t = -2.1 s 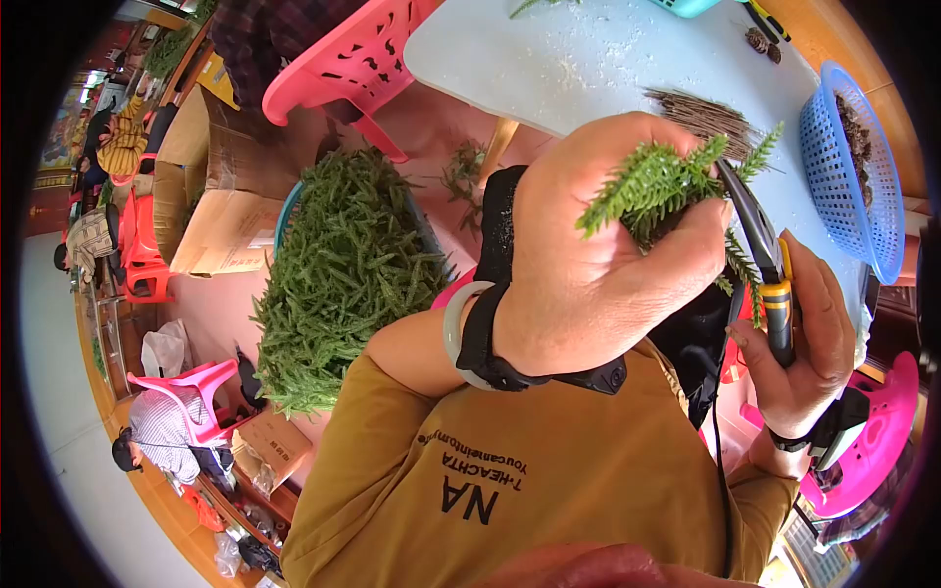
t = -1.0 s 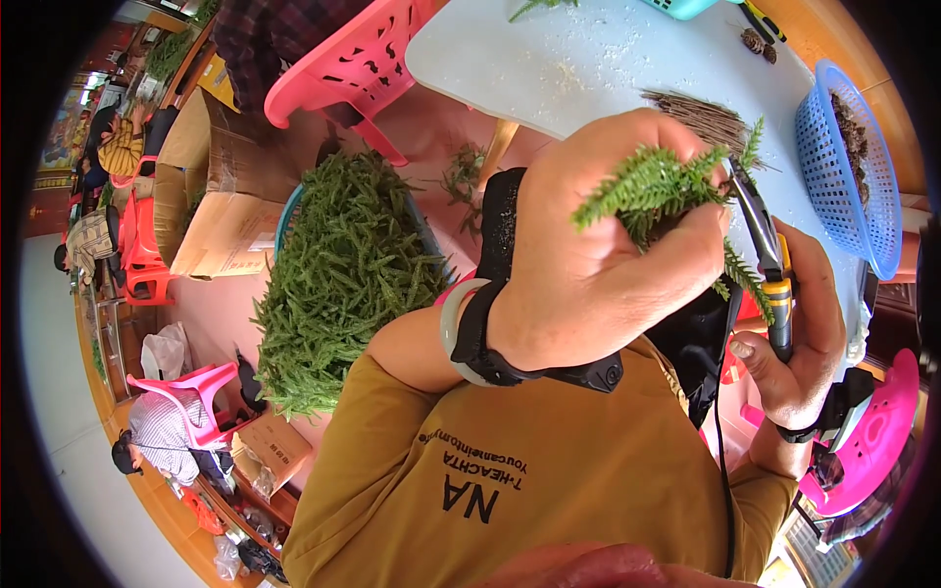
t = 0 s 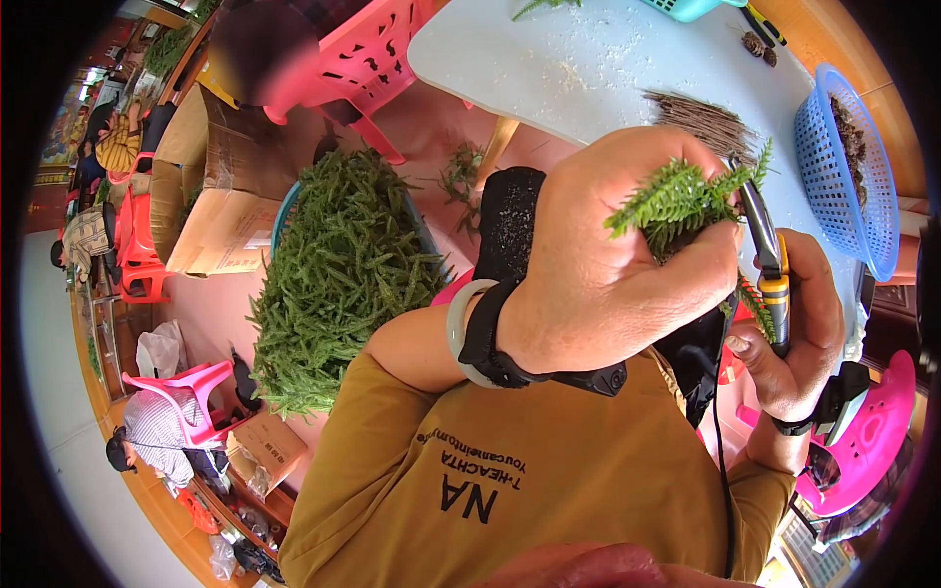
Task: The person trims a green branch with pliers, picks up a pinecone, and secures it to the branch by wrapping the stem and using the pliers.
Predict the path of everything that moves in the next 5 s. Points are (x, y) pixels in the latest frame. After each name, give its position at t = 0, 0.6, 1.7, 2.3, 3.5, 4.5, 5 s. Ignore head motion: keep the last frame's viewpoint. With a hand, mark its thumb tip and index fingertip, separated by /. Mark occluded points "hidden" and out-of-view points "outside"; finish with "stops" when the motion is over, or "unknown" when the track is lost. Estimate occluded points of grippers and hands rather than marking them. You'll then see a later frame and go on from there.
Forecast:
green pine sprig with pinecone attached: (691, 206) (687, 196) (692, 212) (689, 208) (692, 235) (688, 240) (671, 215)
yellow and black needle-nose pliers: (770, 268) (763, 267) (773, 288) (768, 288) (777, 278) (776, 254) (752, 247)
left hand: (715, 240)/(704, 197) (713, 227)/(697, 195) (713, 239)/(692, 194) (720, 239)/(703, 187) (720, 254)/(733, 224) (715, 218)/(722, 194) (658, 141)/(695, 155)
right hand: (732, 331)/(772, 239) (721, 317)/(765, 235) (735, 350)/(778, 252) (732, 346)/(772, 251) (738, 326)/(780, 237) (736, 315)/(786, 221) (722, 320)/(756, 231)

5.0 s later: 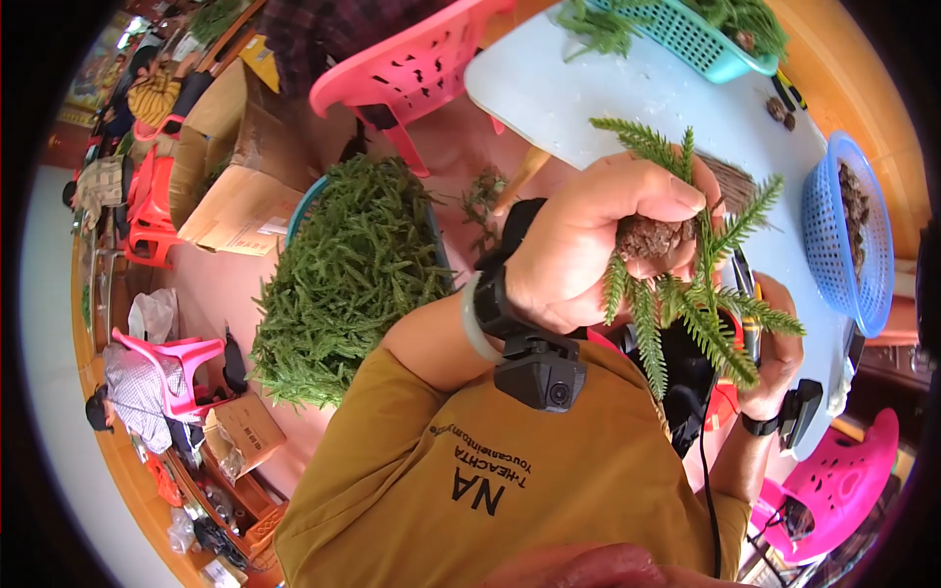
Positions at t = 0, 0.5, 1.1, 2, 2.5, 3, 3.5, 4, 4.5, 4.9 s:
green pine sprig with pinecone attached: (684, 257) (667, 192) (666, 10) hidden hidden hidden hidden hidden hidden hidden
yellow and black needle-nose pliers: (747, 294) (746, 303) (818, 278) (842, 289) (834, 307) (812, 315) stops
green pine sprig: (600, 29) (600, 29) (600, 29) (600, 29) (600, 29) (598, 26) (615, 29) (704, 79) (796, 244) (780, 277)
left hand: (682, 198)/(708, 211) (637, 144)/(669, 143) (673, 23)/outside (743, 64)/(749, 16) (750, 149)/(745, 120) (599, 53)/(588, 31) (602, 60)/(591, 44) (663, 56)/(674, 43) (759, 221)/(774, 195) (755, 237)/(762, 223)
right hand: (714, 356)/(753, 280) (702, 341)/(742, 276) (752, 315)/(796, 270) (774, 333)/(814, 291) (781, 338)/(814, 303) (785, 334)/(811, 302) (777, 333)/(813, 300) (779, 336)/(823, 300) (806, 299)/(805, 245) (820, 298)/(808, 261)

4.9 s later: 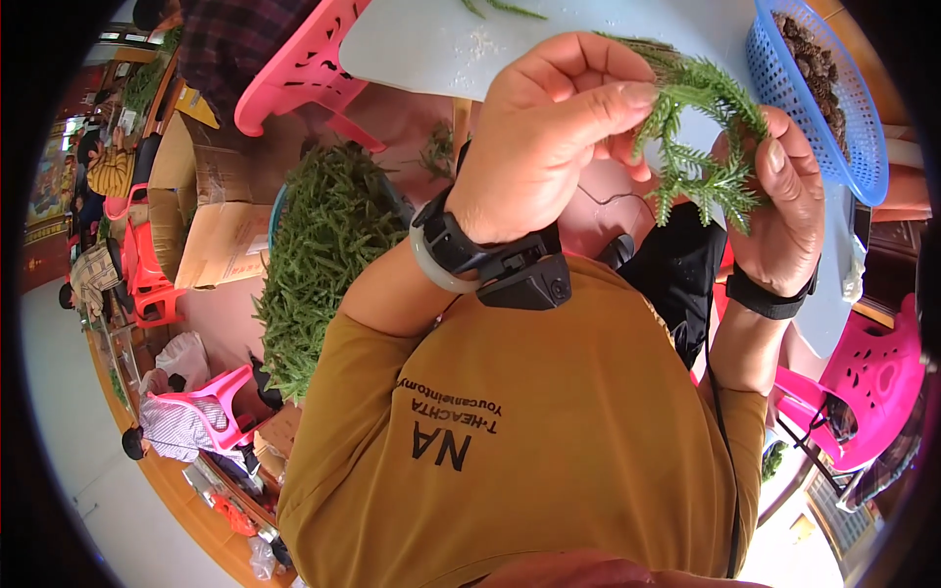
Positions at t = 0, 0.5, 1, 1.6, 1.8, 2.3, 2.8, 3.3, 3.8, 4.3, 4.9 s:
green pine sprig: (698, 135) (688, 159) (674, 148) (656, 145) (651, 146) (637, 149) (670, 145) (655, 154) (640, 166) (631, 181) (626, 182)
left hand: (635, 94)/(649, 77) (628, 67)/(611, 35) (652, 153)/(627, 73) (633, 148)/(617, 75) (629, 142)/(612, 77) (634, 135)/(613, 75) (638, 192)/(637, 177) (633, 174)/(616, 142) (630, 154)/(615, 156) (636, 144)/(640, 168) (608, 138)/(652, 139)
right hand: (778, 157)/(750, 115) (771, 174)/(742, 125) (759, 180)/(719, 130) (719, 196)/(690, 141) (721, 186)/(696, 142) (711, 167)/(697, 139) (744, 172)/(699, 140) (740, 178)/(697, 135) (701, 224)/(689, 101) (676, 188)/(710, 109) (707, 188)/(705, 118)

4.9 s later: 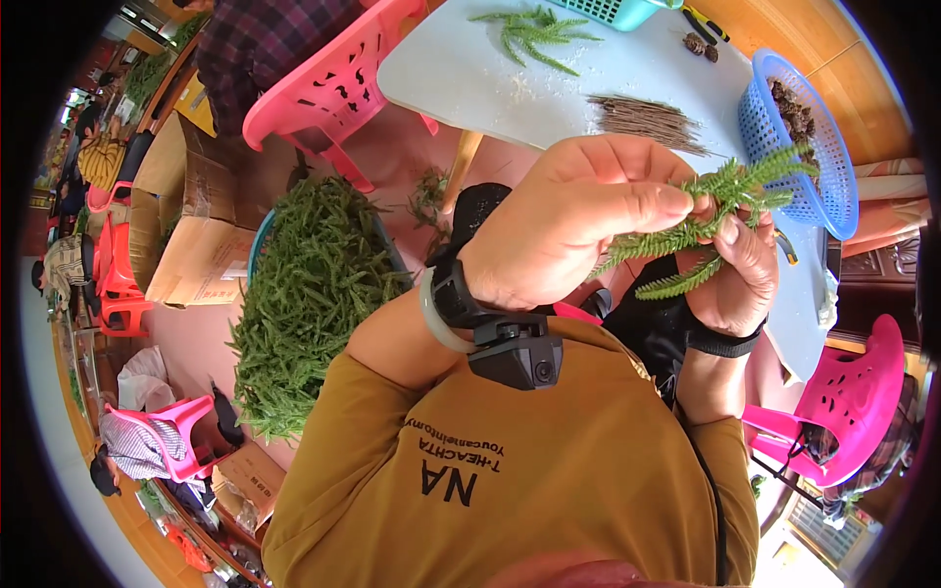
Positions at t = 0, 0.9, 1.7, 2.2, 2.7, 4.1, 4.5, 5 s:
green pine sprig: (709, 213) (681, 189) (633, 125) (646, 117) (673, 145) (687, 163) (695, 152) (687, 155)
small brown pinecone: (694, 44) hidden hidden (762, 212) (735, 224) (736, 212) (751, 234) (755, 237)
left hand: (678, 181)/(700, 186) (623, 110)/(668, 106) (553, 76)/(582, 64) (638, 136)/(599, 94) (643, 149)/(608, 109) (661, 167)/(640, 121) (678, 179)/(654, 122) (681, 199)/(653, 118)
right hand: (731, 227)/(727, 172) (686, 39)/(697, 33) (708, 52)/(707, 43) (807, 235)/(776, 174) (779, 217)/(744, 169) (770, 243)/(756, 179) (781, 282)/(779, 206) (773, 273)/(776, 205)

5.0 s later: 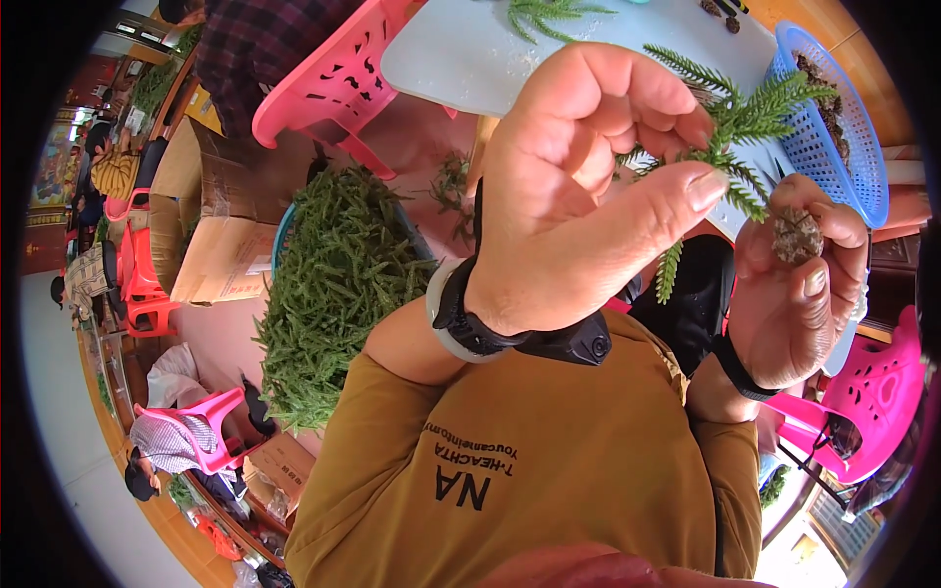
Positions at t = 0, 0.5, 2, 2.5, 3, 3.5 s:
green pine sprig: (720, 140) (727, 165) (709, 148) (705, 162) (718, 173) (718, 175)
small brown pinecone: (795, 237) (787, 228) (735, 193) (732, 200) (728, 206) hidden
left hand: (715, 191)/(679, 96) (726, 220)/(689, 98) (704, 203)/(684, 83) (710, 178)/(689, 103) (706, 171)/(687, 170) (724, 186)/(696, 184)
right hand: (812, 277)/(815, 197) (786, 262)/(808, 194) (703, 199)/(748, 114) (698, 220)/(739, 147) (696, 227)/(740, 152) (694, 229)/(741, 158)

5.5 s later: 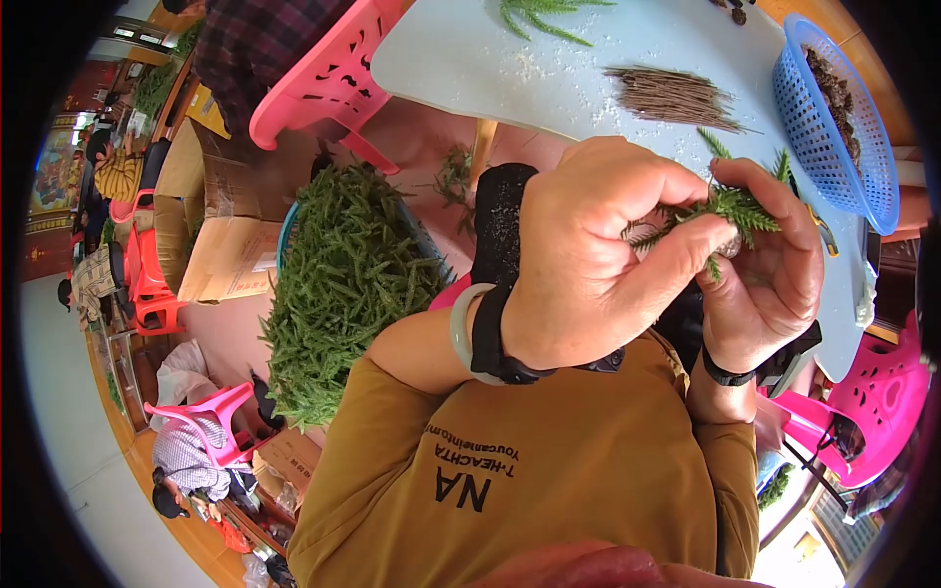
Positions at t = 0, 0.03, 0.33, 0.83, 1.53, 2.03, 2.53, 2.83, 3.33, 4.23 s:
yellow and black needle-nose pliers: (820, 228) (820, 228) (820, 228) (820, 228) (820, 228) (843, 253) (792, 443) (768, 443) (765, 414) (758, 336)
green pine sprig: (728, 209) (727, 208) (729, 204) (731, 190) (753, 230) (760, 266) (743, 318) (738, 312) (737, 312) (720, 302)
small brown pinecone: (725, 243) (724, 242) (722, 242) (709, 226) (719, 259) (729, 294) (713, 339) (709, 335) (708, 333) (700, 322)
left hand: (708, 233)/(692, 213) (706, 234)/(691, 214) (709, 224)/(692, 211) (689, 208)/(675, 205) (692, 229)/(686, 213) (717, 253)/(700, 241) (713, 308)/(699, 277) (710, 312)/(697, 277) (709, 306)/(692, 267) (697, 306)/(688, 267)
right hand: (695, 260)/(758, 175) (694, 261)/(755, 176) (690, 261)/(759, 168) (719, 289)/(801, 182) (797, 258)/(815, 229) (828, 279)/(841, 246) (829, 372)/(851, 231) (827, 369)/(838, 230) (817, 361)/(820, 239) (805, 296)/(802, 226)

